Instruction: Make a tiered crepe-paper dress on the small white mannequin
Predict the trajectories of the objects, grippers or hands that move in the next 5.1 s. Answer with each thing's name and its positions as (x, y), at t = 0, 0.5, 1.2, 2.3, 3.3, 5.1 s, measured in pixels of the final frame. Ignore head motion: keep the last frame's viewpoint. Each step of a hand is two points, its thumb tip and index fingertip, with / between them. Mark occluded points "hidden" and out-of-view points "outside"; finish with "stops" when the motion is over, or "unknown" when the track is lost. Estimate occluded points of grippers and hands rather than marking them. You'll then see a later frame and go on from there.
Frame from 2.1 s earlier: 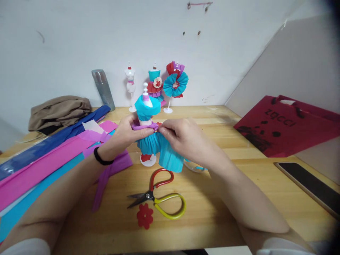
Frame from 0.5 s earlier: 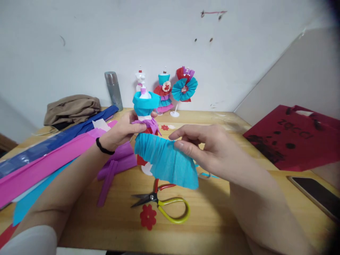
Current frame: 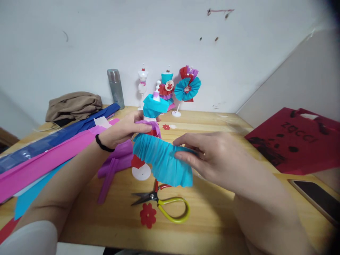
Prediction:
small white mannequin with teal bodice, purple ruffle and red skirt: (149, 127) (147, 140) (151, 142) (151, 138) (146, 133) (147, 133)
pleated teal crepe-paper strip: (164, 159) (155, 171) (149, 166) (152, 159) (146, 154) (130, 161)
thin roll of white double-sided tape: (189, 151) (184, 160) hidden hidden hidden (148, 171)
left hand: (154, 130)/(160, 122) (159, 140)/(156, 144) (161, 145)/(158, 148) (160, 139)/(162, 136) (155, 134)/(156, 129) (143, 119)/(160, 126)
right hand: (175, 150)/(174, 151) (170, 161)/(168, 169) (159, 153)/(158, 156) (156, 144)/(165, 150) (153, 158)/(159, 158) (156, 140)/(157, 137)

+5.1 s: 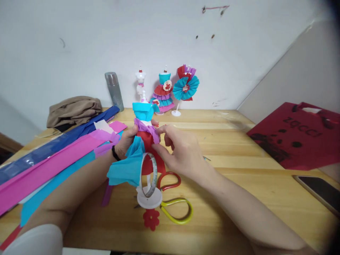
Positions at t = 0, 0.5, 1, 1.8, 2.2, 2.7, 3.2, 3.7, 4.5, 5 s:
small white mannequin with teal bodice, purple ruffle and red skirt: (146, 136) (150, 138) (152, 140) (146, 133) (155, 134) (159, 128) (156, 127) (155, 125) stops
pleated teal crepe-paper strip: (131, 164) (132, 165) (130, 160) (133, 161) (135, 161) (140, 144) (140, 148) (142, 142) (144, 142) (146, 140)
thin roll of white double-sided tape: (149, 175) (147, 177) (139, 175) (146, 174) (151, 173) (148, 156) stops
left hand: (142, 123)/(159, 128) (145, 126)/(157, 127) (148, 128)/(155, 131) unknown
right hand: (155, 143)/(156, 139) (160, 136)/(155, 140) (161, 131)/(160, 133) (149, 144)/(153, 149) (152, 141)/(151, 133) (155, 132)/(160, 123) (161, 137)/(156, 123) (166, 126)/(165, 128) (163, 130)/(164, 129) (166, 127)/(169, 130)

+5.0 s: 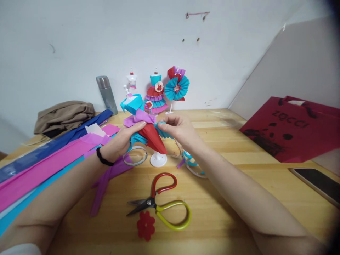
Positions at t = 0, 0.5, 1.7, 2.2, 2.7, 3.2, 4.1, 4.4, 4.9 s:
small white mannequin with teal bodice, purple ruffle and red skirt: (143, 123) (144, 123) (143, 123) (143, 123) (143, 124) (143, 123) (145, 127) (154, 122) (158, 115)
pleated teal crepe-paper strip: (137, 140) (138, 140) (137, 140) (137, 141) (138, 142) (138, 142) (135, 140) (134, 139) (138, 131)
right hand: (156, 124)/(160, 128) (160, 119)/(165, 123) (152, 129)/(154, 132) (158, 126)/(156, 132) (153, 132)/(151, 139) (158, 123)/(160, 133) (129, 88)/(138, 98) (146, 79)/(150, 90) (151, 74)/(154, 86)

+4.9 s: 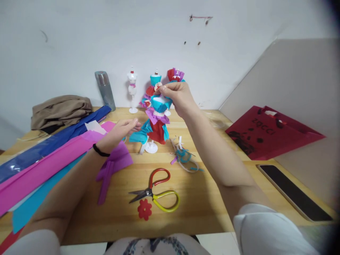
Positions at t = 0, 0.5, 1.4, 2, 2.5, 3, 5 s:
small white mannequin with teal bodice, purple ruffle and red skirt: (158, 120) (157, 119) (157, 121) (162, 125) stops
pleated teal crepe-paper strip: (141, 135) (142, 132) (144, 134) (152, 139) (155, 140) (156, 140) (170, 143)
thin roll of white double-sided tape: (143, 145) (142, 143) (139, 153) (151, 160) (158, 160) (161, 160) (189, 136)
left hand: (141, 119)/(142, 127) (140, 128)/(142, 135) (141, 135)/(140, 144) (153, 146)/(154, 146) (158, 148)/(155, 149) (159, 149)/(152, 148) (157, 135)/(158, 117)
right hand: (155, 84)/(156, 94) (154, 85)/(157, 93) (153, 86)/(157, 96) (153, 90)/(156, 100) (162, 90)/(158, 97) unknown

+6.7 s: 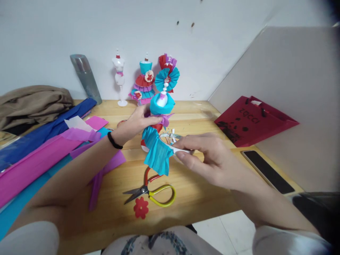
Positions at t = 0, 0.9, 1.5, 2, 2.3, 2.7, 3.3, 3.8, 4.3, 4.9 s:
pleated teal crepe-paper strip: (157, 152) (143, 156) (136, 155) (145, 154) (152, 150) (163, 142) (149, 155) (132, 155) (128, 154) (153, 151)
thin roll of white double-sided tape: (173, 143) (159, 147) (153, 146) (162, 144) (168, 141) (180, 135) (163, 144) (149, 144) (144, 145) (171, 142)
right hand: (176, 151)/(180, 166) (161, 161)/(160, 172) (154, 160)/(153, 170) (165, 156)/(163, 168) (174, 153)/(178, 167) (184, 145)/(185, 157) (171, 158)/(169, 171) (152, 155)/(157, 169) (148, 159)/(143, 168) (176, 156)/(172, 166)

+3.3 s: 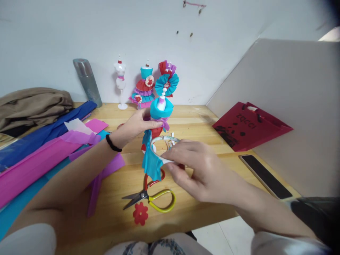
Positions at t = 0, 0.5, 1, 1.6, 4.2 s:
small white mannequin with teal bodice, purple ruffle and red skirt: (158, 125) (159, 128) (159, 128) (157, 127) (145, 127)
pleated teal crepe-paper strip: (151, 159) (134, 159) (130, 158) (155, 155) (158, 145)
thin roll of white double-sided tape: (165, 148) (151, 149) (146, 149) (173, 147) (177, 138)
left hand: (167, 125)/(166, 118) (169, 129)/(168, 119) (167, 129)/(167, 120) (165, 130)/(166, 120) (155, 134)/(159, 127)
right hand: (172, 162)/(171, 175) (154, 159)/(159, 174) (149, 163)/(144, 173) (177, 161)/(174, 171) (179, 147)/(180, 159)

